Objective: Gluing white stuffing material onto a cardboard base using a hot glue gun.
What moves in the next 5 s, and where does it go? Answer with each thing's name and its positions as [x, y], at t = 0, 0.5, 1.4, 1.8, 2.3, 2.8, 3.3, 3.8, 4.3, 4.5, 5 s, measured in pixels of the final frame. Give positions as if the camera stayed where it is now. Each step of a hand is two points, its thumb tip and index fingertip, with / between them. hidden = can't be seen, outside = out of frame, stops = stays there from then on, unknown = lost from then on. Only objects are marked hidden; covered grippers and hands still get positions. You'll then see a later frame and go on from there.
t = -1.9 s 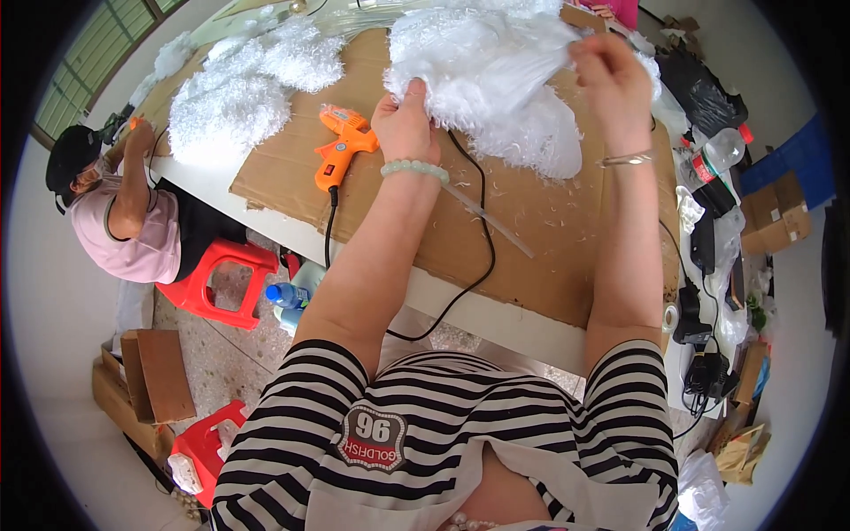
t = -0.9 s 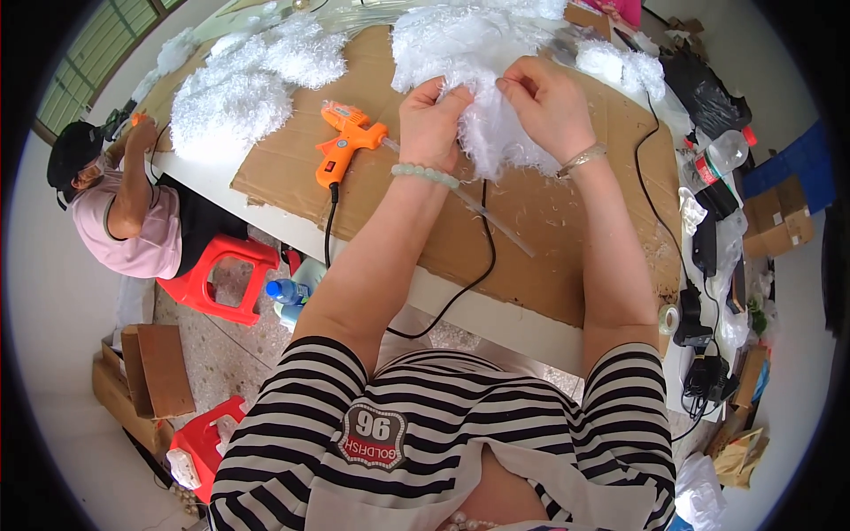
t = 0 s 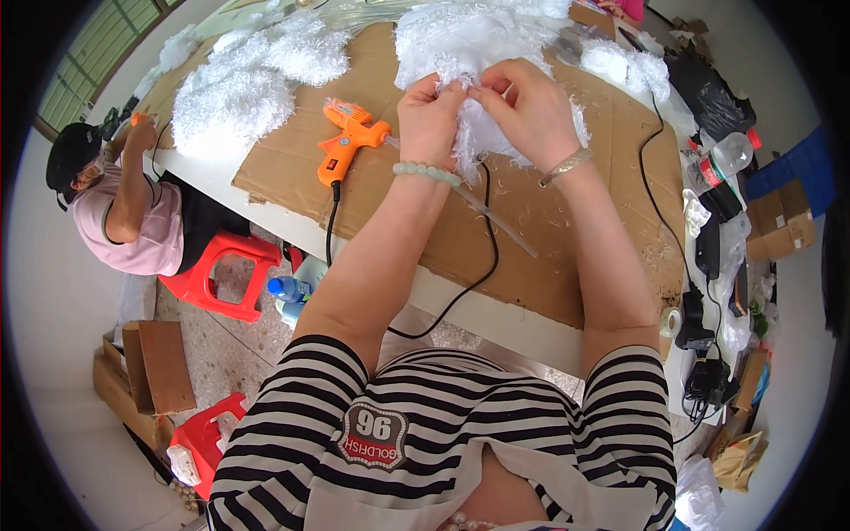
pile of white fluffy fabric pieces: [478, 56] [488, 76] [484, 77] [487, 79] [493, 85] [490, 86] [503, 86] [495, 84] [492, 80] [494, 82] [512, 82]
small white paper tag: hidden hidden hidden hidden hidden [447, 110] [443, 107] [403, 58] hidden hidden hidden
left hand: [461, 81]/[464, 77] [415, 81]/[417, 83] [471, 87]/[469, 86] [465, 84]/[462, 86] [425, 86]/[424, 82] [446, 70]/[444, 72] [423, 63]/[432, 76] [378, 33]/[392, 9] [288, 325]/[291, 315] [310, 341]/[311, 327] [492, 73]/[504, 58]
right hand: [488, 86]/[501, 77] [699, 49]/[685, 39] [501, 84]/[513, 86] [525, 62]/[522, 68] [724, 80]/[703, 42] [526, 65]/[523, 54] [567, 55]/[564, 49] [566, 74]/[563, 64] [580, 66]/[565, 52] [580, 74]/[569, 58] [572, 73]/[564, 50]

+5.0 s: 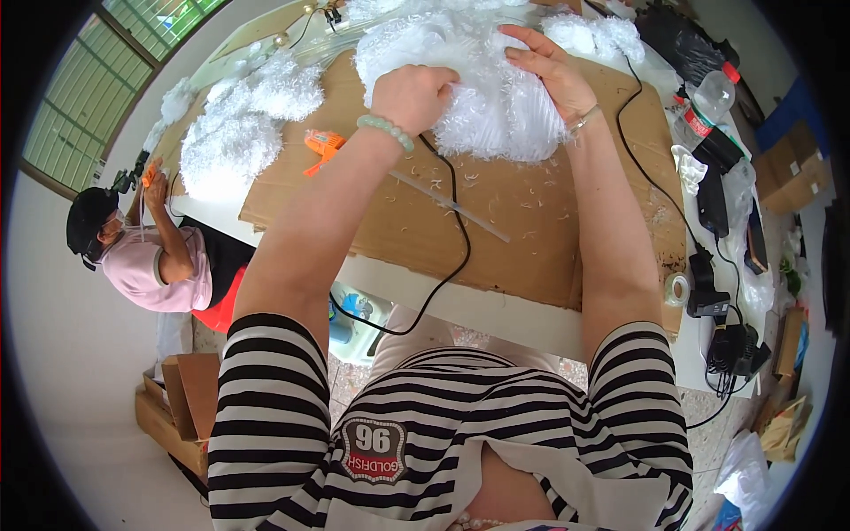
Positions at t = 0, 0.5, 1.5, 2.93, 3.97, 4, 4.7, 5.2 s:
pile of white fluffy fabric pieces: [471, 80] [483, 91] [467, 87] [450, 78] stops
white ribbed fluffy fabric piece: hidden hidden [526, 140] [478, 257] [509, 205] [511, 204] [515, 198] [515, 198]
left hand: [440, 77]/[448, 59] [427, 22]/[444, 6] [416, 181]/[396, 179] [448, 235]/[456, 204] [488, 224]/[515, 200] [489, 224]/[517, 199] [487, 278]/[510, 243] [523, 258]/[550, 234]
right hand: [512, 55]/[502, 35] [566, 32]/outside [522, 78]/[506, 59] [544, 198]/[520, 167] [530, 218]/[531, 193] [529, 220]/[532, 194] [559, 326]/[567, 293] [573, 349]/[577, 316]

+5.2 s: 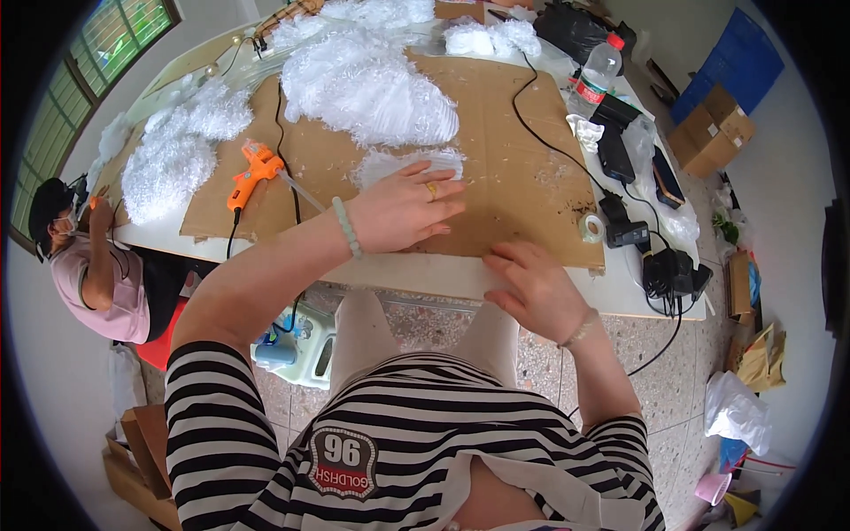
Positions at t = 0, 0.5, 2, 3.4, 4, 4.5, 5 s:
bunch of translucent plastic cutouts: hidden hidden hidden [538, 13] [477, 89] stops
left hand: [438, 223]/[458, 196] [507, 130]/[511, 118] [486, 129]/[499, 113] stops
right hand: [503, 291]/[497, 258] [529, 60]/[523, 51] [581, 29]/[593, 37] outside [489, 43]/[461, 37] outside/[533, 1] [592, 29]/[604, 41]

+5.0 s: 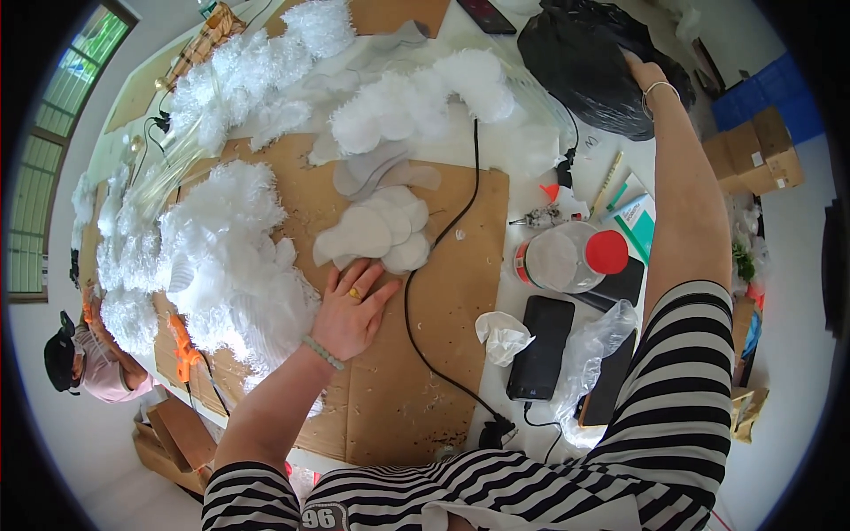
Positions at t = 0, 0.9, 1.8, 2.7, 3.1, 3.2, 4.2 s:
bunch of translucent plastic cutouts: hidden hidden hidden [617, 20] [479, 78] [398, 130] [384, 215]
right hand: [622, 49]/[639, 66] [542, 41]/[543, 76] [617, 41]/[617, 27] outside unknown

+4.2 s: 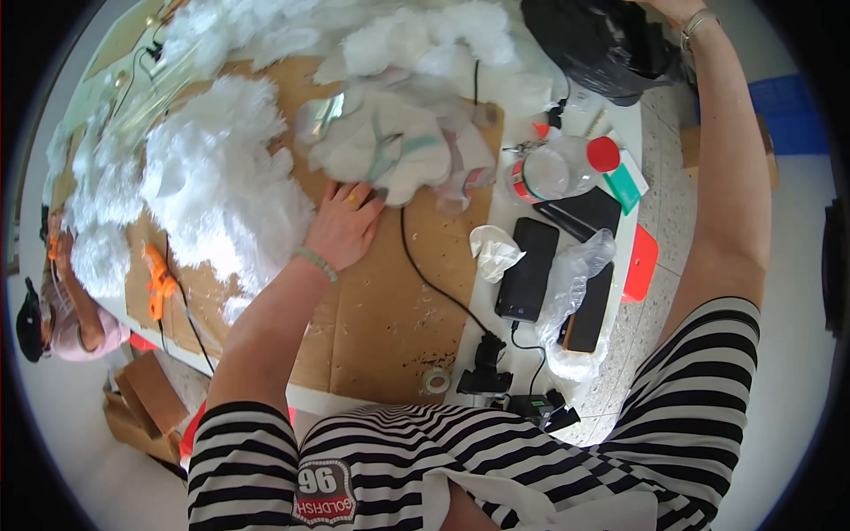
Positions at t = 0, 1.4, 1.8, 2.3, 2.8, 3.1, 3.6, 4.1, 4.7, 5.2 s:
bunch of translucent plastic cutouts: hidden [641, 27] [583, 43] hidden hidden hidden hidden hidden hidden hidden
clear plastic wing-shaped sheet: hidden hidden hidden hidden hidden hidden [382, 183] [304, 391] [290, 433] [235, 352]
left hand: [372, 217]/[381, 202] [373, 222]/[387, 203] [377, 211]/[385, 198] [383, 216]/[393, 198] [394, 235]/[406, 220] [317, 300]/[336, 282] [231, 326]/[234, 309] [282, 388]/[289, 377] [286, 435]/[294, 431] [222, 353]/[226, 343]
right hand: outside [657, 30]/[659, 26] outside [450, 66]/[453, 39] [317, 161]/[320, 140] [333, 147]/[343, 124] [392, 198]/[393, 182] [303, 397]/[302, 376] [309, 451]/[283, 422] [474, 185]/[461, 186]

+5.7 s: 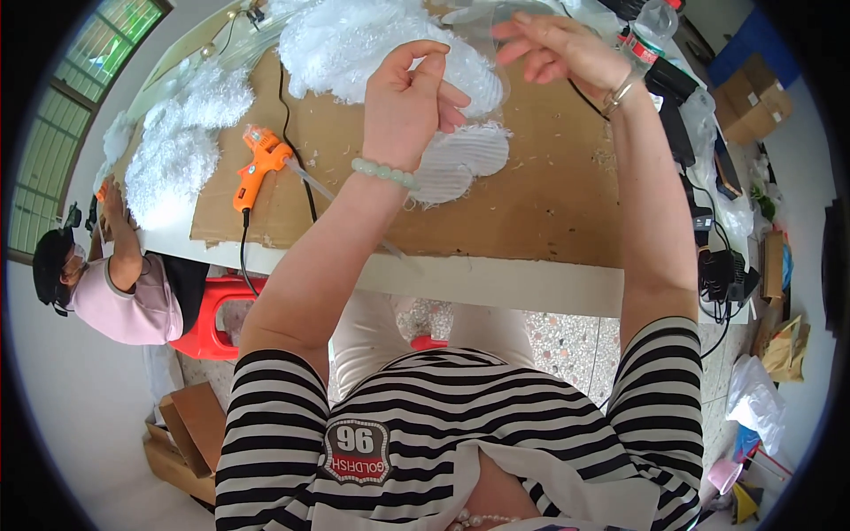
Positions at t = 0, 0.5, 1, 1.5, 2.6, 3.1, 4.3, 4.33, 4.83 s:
white ribbed fluffy fabric piece: [460, 159] [460, 159] [460, 159] [460, 159] [460, 159] [460, 159] [449, 178] [449, 178] [452, 171]
clear plastic wing-shaped sheet: [471, 82] [461, 52] [407, 80] hidden hidden hidden hidden hidden hidden
clear plastic wing-shaped sheet: [511, 27] [528, 33] hidden hidden [451, 169] [471, 170] [449, 178] [449, 177] [455, 173]
left hand: [441, 57]/[450, 58] [420, 30]/[428, 39] [394, 70]/[385, 66] [450, 189]/[449, 164] [383, 148]/[375, 142] [420, 171]/[420, 158] [418, 183]/[413, 163] [418, 182]/[414, 162] [457, 235]/[456, 205]
right hand: [514, 19]/[498, 37] [552, 16]/[540, 20] [557, 12]/[564, 19] [580, 54]/[561, 46] [489, 145]/[487, 144] [537, 142]/[532, 135] [504, 187]/[488, 173] [503, 186]/[488, 172] [485, 149]/[469, 135]

